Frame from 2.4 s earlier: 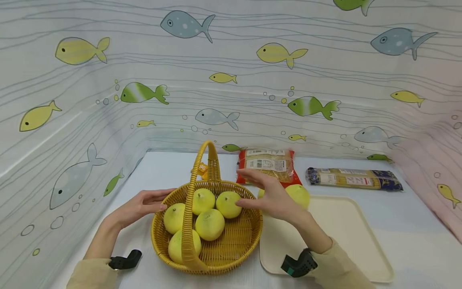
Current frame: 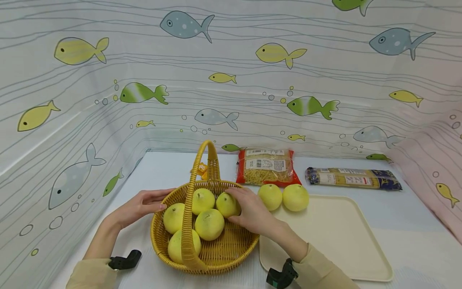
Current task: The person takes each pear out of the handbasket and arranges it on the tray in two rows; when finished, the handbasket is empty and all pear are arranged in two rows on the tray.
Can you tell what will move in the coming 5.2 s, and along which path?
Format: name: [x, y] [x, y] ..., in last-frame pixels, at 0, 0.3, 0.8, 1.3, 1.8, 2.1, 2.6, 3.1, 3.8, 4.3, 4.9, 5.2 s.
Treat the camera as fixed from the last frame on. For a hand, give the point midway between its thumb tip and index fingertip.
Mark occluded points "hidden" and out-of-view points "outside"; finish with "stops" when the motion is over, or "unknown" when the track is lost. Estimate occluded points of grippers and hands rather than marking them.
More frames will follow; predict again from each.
yellow pear: [228, 205] [229, 205] [229, 205] [228, 205] [228, 205] [228, 205] [229, 204] [229, 203] [230, 203] [230, 204] [236, 197] [241, 194]
right hand: [222, 206] [222, 207] [222, 207] [222, 207] [222, 207] [222, 207] [222, 205] [221, 204] [223, 203] [223, 204] [229, 197] [234, 194]

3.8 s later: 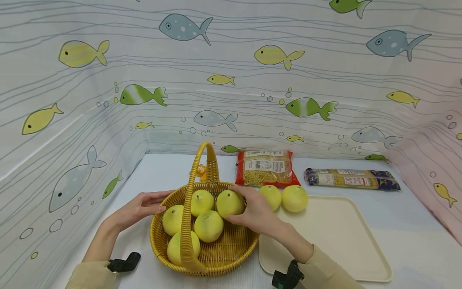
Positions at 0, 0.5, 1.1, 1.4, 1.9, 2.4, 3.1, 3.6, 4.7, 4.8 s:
yellow pear: [230, 204] [229, 205] [235, 198] [240, 195] [255, 188] [265, 182] [304, 183] [314, 185] [320, 185] [320, 186]
right hand: [222, 204] [222, 205] [228, 198] [233, 195] [249, 188] [260, 183] [299, 181] [310, 182] [317, 183] [318, 184]

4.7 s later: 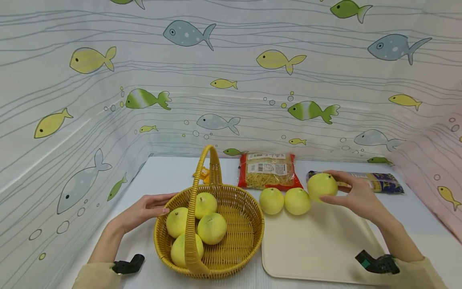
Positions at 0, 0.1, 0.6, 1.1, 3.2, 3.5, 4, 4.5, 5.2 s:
yellow pear: [322, 188] [323, 189] [324, 194] [324, 198] [324, 202] stops
right hand: [319, 186] [320, 187] [321, 191] [321, 195] [319, 201] [319, 201] [319, 196] [319, 190] [311, 193]

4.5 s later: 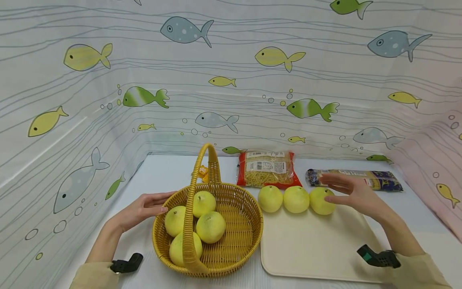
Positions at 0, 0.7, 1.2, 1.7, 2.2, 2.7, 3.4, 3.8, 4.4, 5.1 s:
right hand: [318, 188] [310, 192] [303, 197] [288, 199] [248, 203] [217, 212] [209, 222] [209, 224] [209, 227] [210, 230]

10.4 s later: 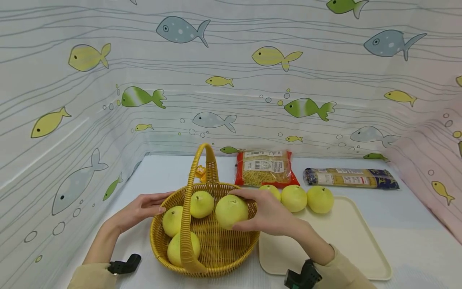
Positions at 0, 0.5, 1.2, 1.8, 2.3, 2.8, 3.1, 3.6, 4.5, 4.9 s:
yellow pear: [232, 212] [243, 204] [263, 193] [274, 189] [298, 191] [316, 186] [319, 185] [328, 182] [343, 179] [345, 180]
right hand: [225, 212] [237, 203] [259, 193] [270, 187] [295, 188] [314, 183] [319, 182] [328, 178] [343, 176] [345, 177]

